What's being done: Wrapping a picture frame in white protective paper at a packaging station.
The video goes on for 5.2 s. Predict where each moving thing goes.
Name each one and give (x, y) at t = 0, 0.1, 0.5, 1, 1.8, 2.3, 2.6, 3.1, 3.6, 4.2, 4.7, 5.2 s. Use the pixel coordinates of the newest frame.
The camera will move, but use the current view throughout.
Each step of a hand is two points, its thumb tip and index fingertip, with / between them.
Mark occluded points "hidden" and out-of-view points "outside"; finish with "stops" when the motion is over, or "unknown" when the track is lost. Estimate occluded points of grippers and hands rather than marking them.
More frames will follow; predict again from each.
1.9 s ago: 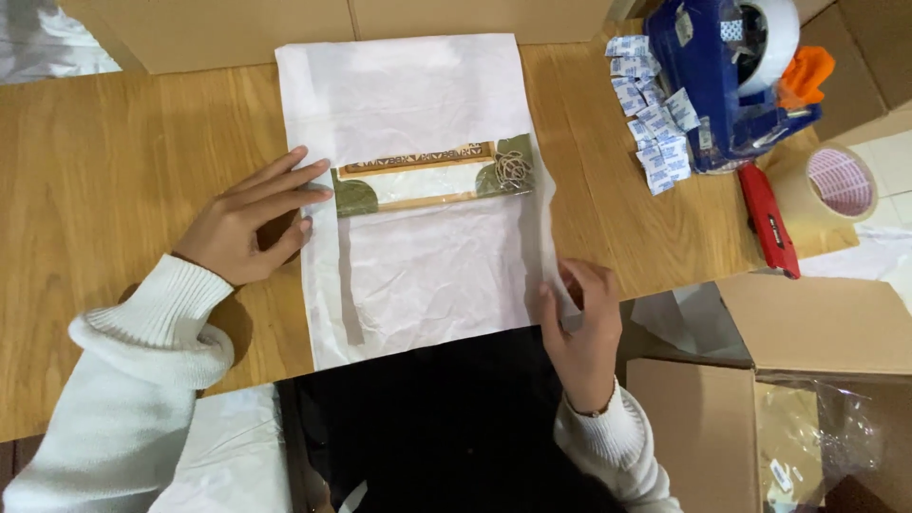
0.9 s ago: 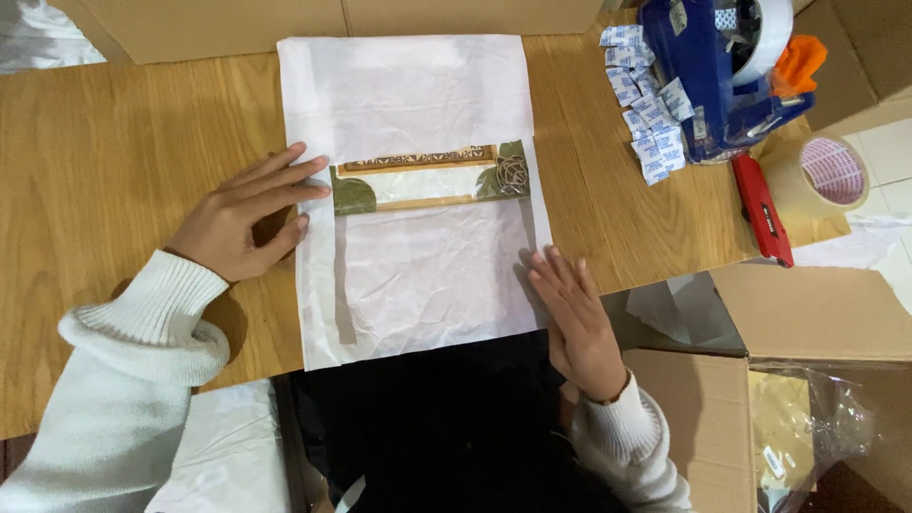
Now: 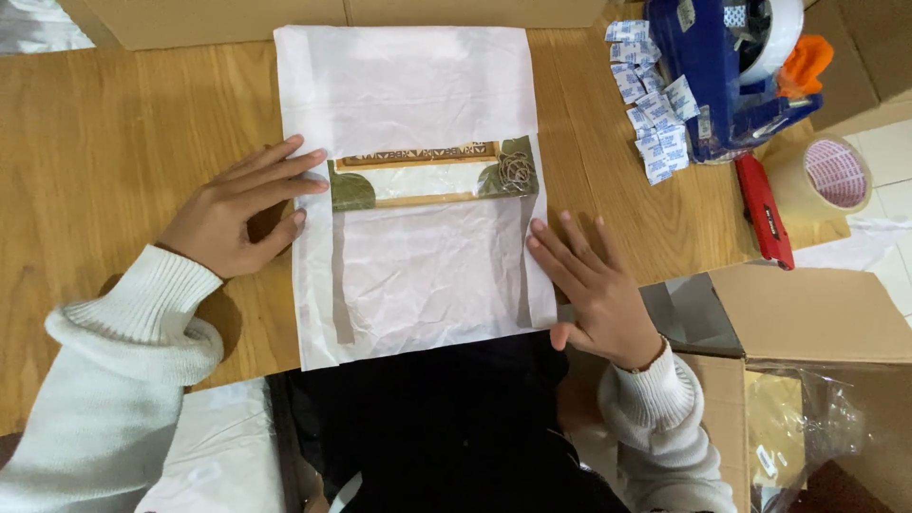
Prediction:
white wrapping paper: (418, 202) (417, 202) (422, 201) (420, 201) (428, 194) (427, 190) (423, 170) (425, 160) (422, 149) (421, 136) (420, 125) (422, 124)
left hand: (303, 216)/(324, 188) (303, 216)/(325, 189) (307, 216)/(327, 190) (308, 215)/(327, 191) (305, 252)/(337, 238) (310, 247)/(331, 232) (302, 227)/(320, 220) (304, 228)/(324, 223) (309, 226)/(321, 225) (318, 225)/(323, 215) (301, 191)/(299, 184) (317, 170)/(299, 156)
right hand: (547, 347)/(530, 242) (556, 365)/(528, 262) (570, 232)/(559, 164) (540, 230)/(523, 164) (553, 214)/(531, 212) (546, 219)/(531, 210) (546, 206)/(535, 203) (540, 215)/(537, 203) (540, 211)/(546, 208) (537, 199)/(539, 201) (545, 166)/(550, 181) (539, 150)/(548, 144)

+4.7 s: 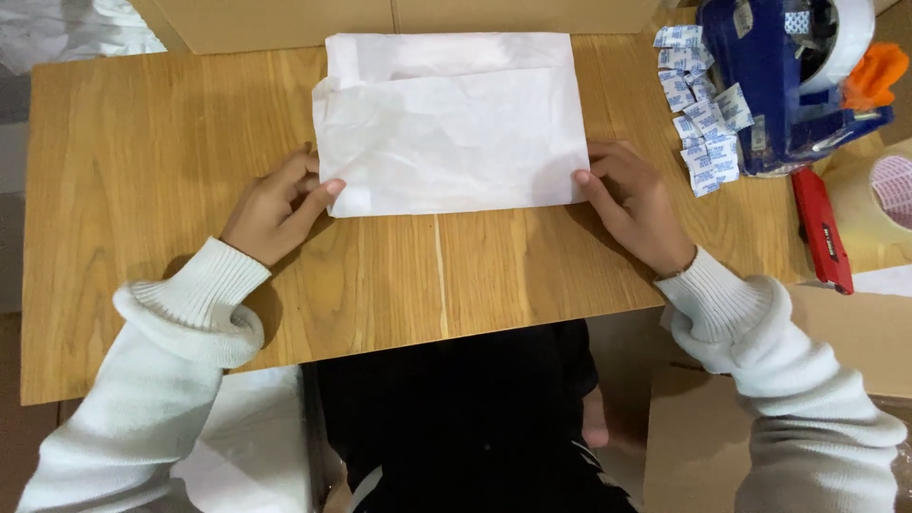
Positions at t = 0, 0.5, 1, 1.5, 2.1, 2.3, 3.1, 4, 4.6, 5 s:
left hand: (335, 188)/(333, 181) (350, 168)/(334, 154) (352, 156)/(331, 154) (346, 132)/(326, 148) (351, 88)/(344, 106) (354, 79)/(340, 102) (336, 81)/(339, 76) (339, 71)/(328, 83) (332, 53)/(323, 81) (350, 60)/(342, 85)
right hand: (577, 171)/(582, 186) (571, 154)/(582, 149) (555, 121)/(588, 75) (552, 104)/(562, 75) (558, 93)/(561, 76) (557, 95)/(561, 76) (559, 95)/(561, 79) (557, 93)/(560, 72) stops

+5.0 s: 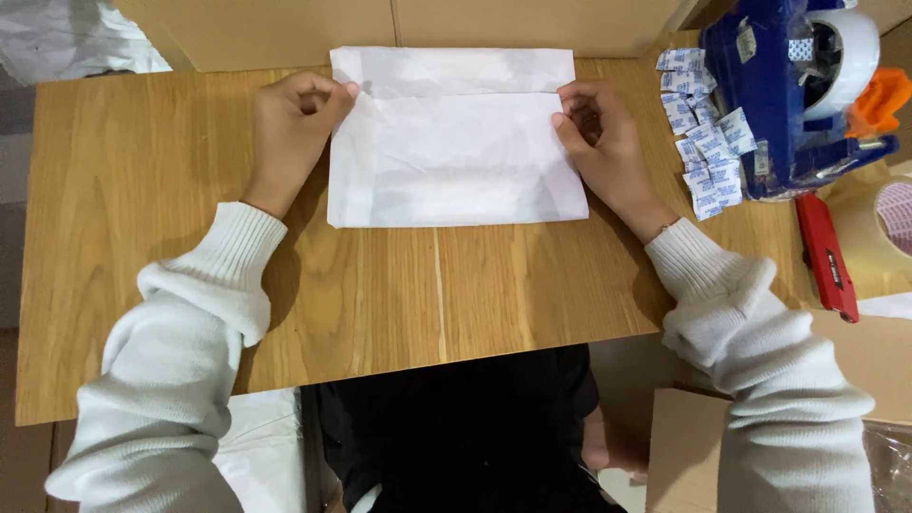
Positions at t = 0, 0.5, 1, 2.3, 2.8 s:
left hand: (353, 86)/(344, 111) (352, 97)/(351, 102) (343, 94)/(357, 85) (359, 108)/(375, 89) (431, 155)/(433, 116)
right hand: (558, 118)/(561, 96) (562, 115)/(565, 96) (559, 122)/(548, 115) (556, 134)/(552, 89) (558, 133)/(554, 87)

